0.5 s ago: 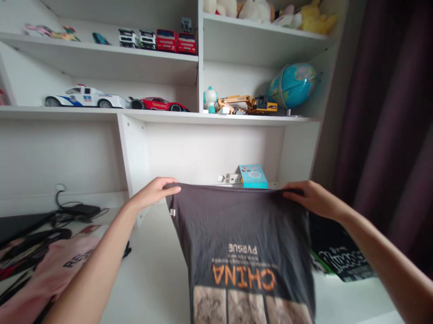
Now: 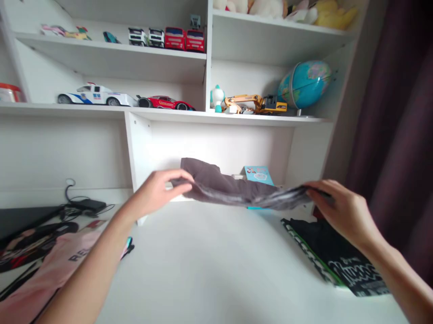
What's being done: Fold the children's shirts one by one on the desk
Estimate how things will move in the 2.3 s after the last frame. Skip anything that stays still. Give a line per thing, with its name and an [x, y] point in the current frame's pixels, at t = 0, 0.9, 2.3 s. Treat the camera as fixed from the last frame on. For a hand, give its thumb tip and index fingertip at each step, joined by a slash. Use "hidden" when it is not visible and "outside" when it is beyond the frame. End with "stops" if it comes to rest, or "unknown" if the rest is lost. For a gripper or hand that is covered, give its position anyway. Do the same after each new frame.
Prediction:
dark gray CHINA print T-shirt: [233, 189] [231, 259] [228, 269]
left hand: [191, 187]/[193, 186] [193, 227]/[189, 220] [181, 215]/[182, 211]
right hand: [313, 193]/[304, 189] [250, 272]/[249, 253] unknown

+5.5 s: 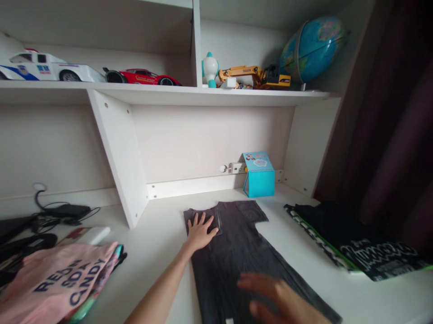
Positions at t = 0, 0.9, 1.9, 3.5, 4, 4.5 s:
dark gray CHINA print T-shirt: [244, 261] [237, 265] [229, 271] [233, 287] [233, 287] [237, 283]
left hand: [218, 228]/[213, 217] [204, 216]/[202, 208] [205, 220]/[202, 211] [238, 225]/[224, 211] outside outside/[211, 312]

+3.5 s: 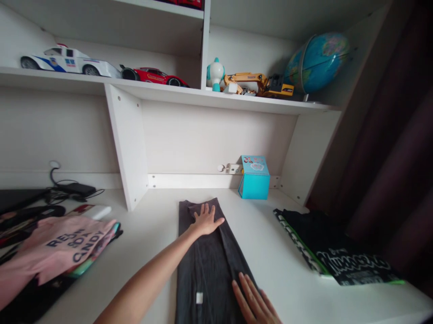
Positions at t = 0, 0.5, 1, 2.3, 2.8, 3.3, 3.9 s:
dark gray CHINA print T-shirt: [210, 263] [210, 263] [213, 267] [219, 202] [218, 230] [260, 269] [258, 266]
left hand: [224, 219]/[215, 206] outside [171, 301]/[184, 281] [188, 197]/[195, 187] [230, 276]/[236, 274] [213, 227]/[216, 232] [237, 216]/[236, 215]
right hand: [246, 308]/[233, 283] outside/[237, 311] [272, 296]/[255, 282] [242, 214]/[237, 209] [244, 240]/[238, 240] [275, 248]/[272, 240] [288, 235]/[285, 229]

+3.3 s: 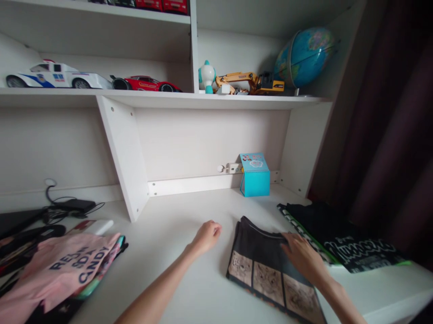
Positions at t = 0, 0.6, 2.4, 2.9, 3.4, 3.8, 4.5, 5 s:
dark gray CHINA print T-shirt: [271, 267] [269, 264] [316, 223] stops
black T-shirt with red and blue print: [58, 311] [58, 311] [58, 311] [58, 311] [58, 311] outside [95, 235] [122, 251]
left hand: [220, 230]/[223, 235] [243, 216]/[241, 215] [271, 275]/[279, 267] [240, 279]/[248, 274] [242, 285]/[250, 274] [240, 284]/[247, 275] [132, 245]/[117, 227] [139, 208]/[146, 197]
right hand: [284, 244]/[280, 236] [295, 229]/[291, 224] unknown

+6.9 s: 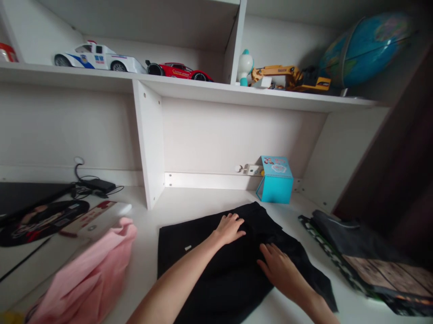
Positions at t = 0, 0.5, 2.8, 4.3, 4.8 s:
black T-shirt with red and blue print: [233, 265] [233, 260] [253, 256] [229, 232] [229, 232]
left hand: [245, 232]/[246, 222] [214, 196]/[215, 198] [184, 219]/[186, 220] [208, 217]/[198, 204] [208, 215]/[198, 204]
right hand: [261, 259]/[260, 247] [268, 268]/[262, 252] unknown

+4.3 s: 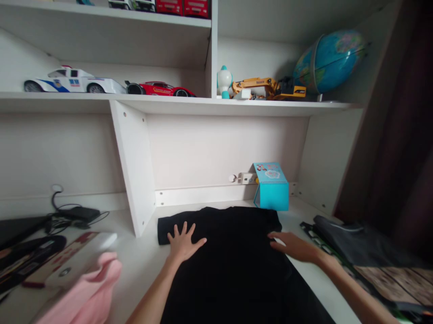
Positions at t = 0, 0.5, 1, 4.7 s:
right hand: [271, 245]/[266, 238] [242, 218]/[247, 214] [189, 223]/[190, 216] [244, 323]/[228, 305]

